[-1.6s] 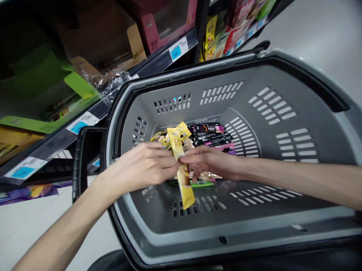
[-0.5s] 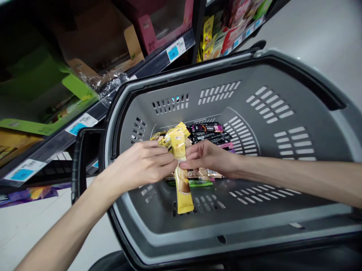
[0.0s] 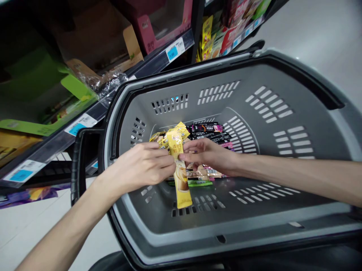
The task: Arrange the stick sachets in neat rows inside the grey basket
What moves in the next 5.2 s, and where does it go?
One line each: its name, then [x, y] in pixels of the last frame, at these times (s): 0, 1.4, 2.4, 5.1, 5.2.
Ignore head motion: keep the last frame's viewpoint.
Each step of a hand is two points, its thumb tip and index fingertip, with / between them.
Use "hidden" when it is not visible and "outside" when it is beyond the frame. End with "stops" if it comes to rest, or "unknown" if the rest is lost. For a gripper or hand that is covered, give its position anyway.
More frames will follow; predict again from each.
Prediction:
yellow stick sachet: [180, 169] [178, 170] [187, 130] hidden hidden
left hand: [172, 162]/[170, 169] [173, 164]/[170, 171] [176, 156]/[177, 137] [130, 163]/[144, 146] [144, 158]/[163, 142]
right hand: [179, 161]/[183, 162] [180, 158]/[181, 156] [178, 143]/[178, 138] [194, 150]/[182, 148] [192, 151]/[178, 148]

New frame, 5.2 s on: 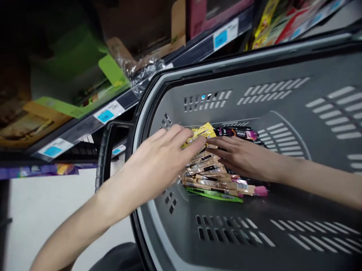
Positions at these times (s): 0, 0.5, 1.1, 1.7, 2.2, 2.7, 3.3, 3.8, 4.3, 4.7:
yellow stick sachet: hidden [207, 137] [242, 102] [241, 121] [234, 139] [234, 139] [236, 146] [239, 144] [239, 145] [242, 145]
left hand: [175, 162]/[201, 147] [176, 156]/[185, 150] [215, 138]/[206, 120] [245, 97]/[227, 62] [238, 129]/[231, 109] [244, 121]/[228, 112] [242, 122]/[236, 107] [249, 116]/[236, 104] [247, 117]/[236, 104] [246, 116]/[238, 99]
right hand: [222, 159]/[205, 151] [186, 149]/[180, 151] [289, 71]/[283, 81] [242, 134]/[242, 143] [236, 154]/[234, 147] [235, 149]/[230, 152] [236, 151]/[243, 151] [237, 156]/[239, 153] [238, 151]/[241, 155] [238, 153]/[252, 156]

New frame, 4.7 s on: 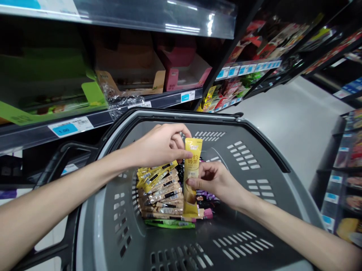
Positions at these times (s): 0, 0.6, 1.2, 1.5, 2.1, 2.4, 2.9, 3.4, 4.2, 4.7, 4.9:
yellow stick sachet: [192, 177] [189, 175] [191, 177] [192, 178] [192, 173] [191, 173] [190, 170] [189, 171] [190, 174] [188, 184] [189, 182]
right hand: [189, 183]/[198, 186] [187, 186]/[191, 185] [188, 187]/[199, 186] [188, 187]/[200, 187] [188, 183]/[198, 184] [189, 180]/[193, 184] [188, 181]/[192, 181] [187, 179]/[186, 178] [190, 180]/[187, 181] [185, 188]/[186, 192] [189, 183]/[185, 183]

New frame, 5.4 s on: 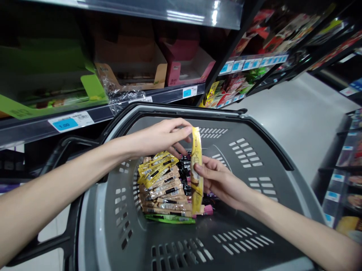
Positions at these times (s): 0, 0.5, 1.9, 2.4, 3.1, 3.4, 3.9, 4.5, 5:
yellow stick sachet: [197, 171] [187, 172] [188, 163] [211, 155] [208, 153] [211, 153] [212, 154] [210, 156] [214, 153]
left hand: [195, 130]/[196, 134] [190, 150]/[193, 137] [190, 159]/[195, 148] [186, 174]/[189, 162] [187, 151]/[191, 147] [189, 151]/[187, 146] [186, 151]/[182, 149] [192, 149]/[187, 153] [193, 146]/[189, 150]
right hand: [194, 166]/[191, 168] [191, 168]/[189, 171] [187, 183]/[182, 172] [190, 172]/[189, 171] [201, 155]/[197, 156] [201, 155]/[197, 157] [202, 156]/[198, 158] [199, 159]/[195, 163] [201, 155]/[197, 159]

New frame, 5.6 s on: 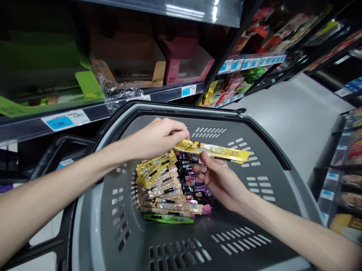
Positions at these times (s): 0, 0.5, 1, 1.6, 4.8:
left hand: [187, 135]/[186, 145] [189, 137]/[188, 140] [192, 143]/[187, 149] [182, 145]/[188, 146] outside

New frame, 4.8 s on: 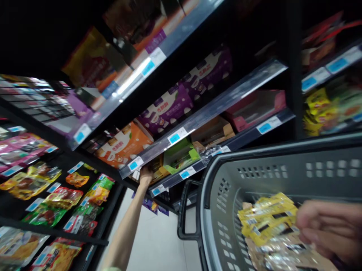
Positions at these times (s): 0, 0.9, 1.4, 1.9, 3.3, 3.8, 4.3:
yellow stick sachet: hidden hidden hidden [275, 204] [279, 240] [281, 233] [280, 230]

